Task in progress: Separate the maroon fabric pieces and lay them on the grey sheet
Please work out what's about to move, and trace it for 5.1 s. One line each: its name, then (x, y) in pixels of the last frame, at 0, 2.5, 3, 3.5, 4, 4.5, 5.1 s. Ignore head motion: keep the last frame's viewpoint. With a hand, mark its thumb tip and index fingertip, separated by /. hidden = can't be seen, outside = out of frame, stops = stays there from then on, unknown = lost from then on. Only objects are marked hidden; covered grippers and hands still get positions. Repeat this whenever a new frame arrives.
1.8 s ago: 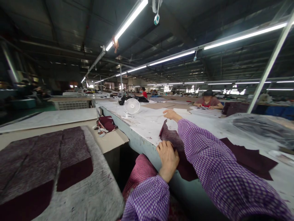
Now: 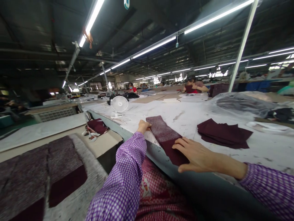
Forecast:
maroon fabric piece: hidden (197, 157) (205, 165) (209, 165) (210, 167) stops
right hand: (178, 169)/(172, 149) (205, 171)/(194, 165) (209, 154)/(194, 136) (212, 145)/(204, 141) (208, 144)/(205, 146) (210, 144)/(209, 147) (210, 145)/(203, 148)

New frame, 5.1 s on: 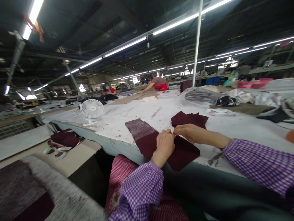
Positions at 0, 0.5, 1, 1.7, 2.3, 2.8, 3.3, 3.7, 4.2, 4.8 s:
maroon fabric piece: (182, 153) (183, 153) (180, 152) (180, 153) (179, 153) (179, 152) (189, 121) (189, 124) (190, 121) (190, 121)
maroon fabric piece: hidden hidden hidden hidden hidden hidden hidden hidden (152, 139) (158, 135)
left hand: (172, 137)/(176, 138) (173, 137)/(178, 136) (161, 141)/(163, 143) (153, 142)/(157, 145) (155, 142)/(158, 144) (158, 150)/(157, 147) (158, 145)/(159, 141) (158, 145)/(158, 142) (145, 135)/(146, 136) (155, 139)/(157, 137)
right hand: (180, 135)/(175, 138) (179, 135)/(176, 138) (182, 138)/(177, 143) (177, 138)/(164, 141) (176, 138)/(162, 143) (170, 141)/(172, 139) (190, 117)/(191, 112) (180, 117)/(181, 115) (154, 141)/(155, 140) (159, 121)/(156, 130)

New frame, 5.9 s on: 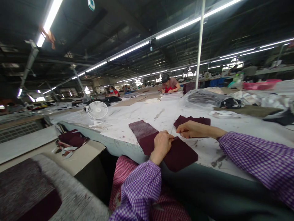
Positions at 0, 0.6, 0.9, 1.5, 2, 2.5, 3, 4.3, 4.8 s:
maroon fabric piece: (180, 154) (181, 155) (181, 156) (177, 155) (176, 156) (175, 155) (174, 156) (193, 126) (193, 123)
left hand: (173, 139)/(175, 138) (173, 139)/(176, 141) (173, 139)/(178, 141) (162, 141)/(165, 143) (161, 143)/(164, 145) (155, 143)/(157, 142) (154, 143)/(157, 146) (155, 141)/(157, 141) (147, 137)/(149, 140)
right hand: (181, 136)/(177, 136) (181, 136)/(180, 139) (182, 137)/(181, 140) (183, 141)/(177, 146) (180, 139)/(167, 143) (176, 139)/(164, 144) (174, 138)/(160, 144) (196, 119)/(193, 115) (161, 125)/(164, 128)

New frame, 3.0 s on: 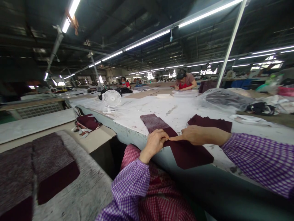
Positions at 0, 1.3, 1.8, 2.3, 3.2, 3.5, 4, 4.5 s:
maroon fabric piece: (190, 153) (210, 127) (218, 122) stops
maroon fabric piece: hidden hidden (167, 130) (128, 123) (194, 150) (197, 152) stops
left hand: (166, 137)/(169, 140) (169, 135)/(169, 136) (160, 130)/(162, 133) (122, 124)/(123, 127) (184, 134)/(187, 132) (186, 136)/(189, 137) stops
right hand: (189, 135)/(172, 139) (214, 119)/(211, 116) (178, 120)/(179, 124) (169, 137)/(167, 135) (194, 136)/(187, 129) (196, 132)/(192, 134) (193, 133)/(193, 135) (197, 132)/(194, 135)

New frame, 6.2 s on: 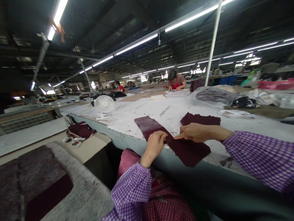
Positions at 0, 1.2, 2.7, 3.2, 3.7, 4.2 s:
maroon fabric piece: (189, 150) (188, 152) (200, 122) stops
maroon fabric piece: hidden hidden (158, 132) (148, 129) (157, 132) (176, 148)
left hand: (166, 135)/(169, 137) (164, 141)/(167, 141) (153, 134)/(153, 136) (143, 129)/(145, 132) (150, 132)/(151, 134) (171, 132)/(171, 129)

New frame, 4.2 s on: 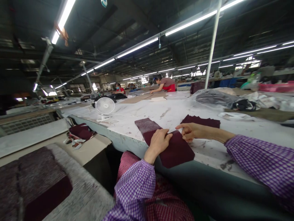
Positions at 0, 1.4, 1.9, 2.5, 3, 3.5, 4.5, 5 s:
maroon fabric piece: (176, 150) (184, 153) (174, 152) (179, 152) (180, 153) (179, 153) (178, 153) (176, 147)
left hand: (171, 134)/(171, 131) (176, 139)/(181, 140) (164, 137)/(169, 137) (163, 139)/(167, 139) (163, 141)/(167, 143) (157, 140)/(159, 140) (155, 140)/(157, 143) (163, 148)/(158, 141)
right hand: (183, 140)/(174, 130) (190, 133)/(182, 135) (185, 134)/(174, 134) (181, 138)/(175, 140) (181, 138)/(168, 141) (181, 137)/(166, 141) (175, 138)/(160, 143) (172, 135)/(170, 135)

